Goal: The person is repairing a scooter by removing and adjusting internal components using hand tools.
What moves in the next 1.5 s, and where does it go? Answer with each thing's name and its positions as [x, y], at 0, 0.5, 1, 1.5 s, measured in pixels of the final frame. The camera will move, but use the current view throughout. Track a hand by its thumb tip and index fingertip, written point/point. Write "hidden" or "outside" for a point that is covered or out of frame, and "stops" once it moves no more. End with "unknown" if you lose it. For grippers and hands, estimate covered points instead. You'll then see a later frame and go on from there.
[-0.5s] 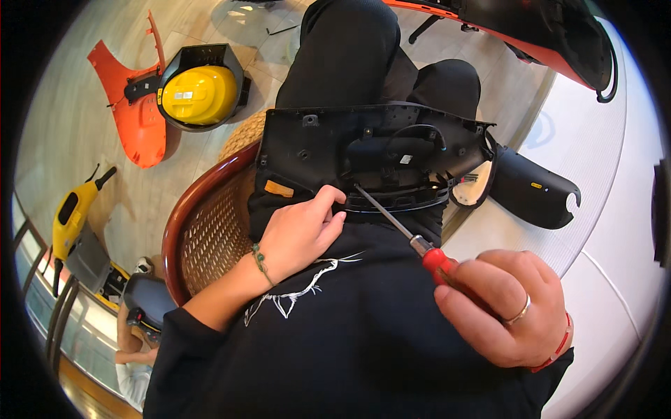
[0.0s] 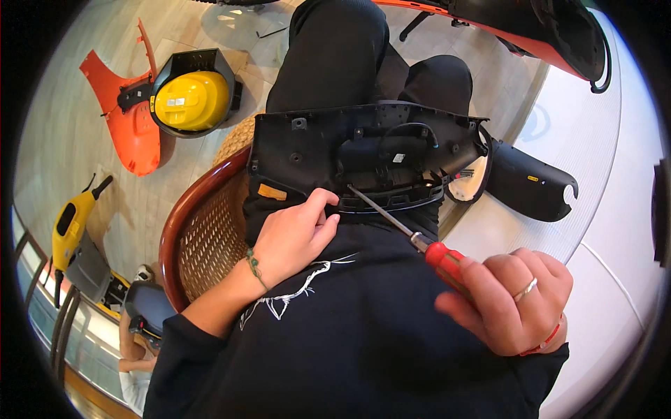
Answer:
red-handled screwdriver: [430, 249] [433, 247] [441, 233] [440, 239]
left hand: [334, 222]/[329, 203] [325, 200]/[327, 186] [341, 187]/[343, 178] [341, 193]/[345, 183]
right hand: [457, 283]/[449, 267] [457, 285]/[443, 288] [464, 266]/[467, 246] [460, 271]/[467, 252]

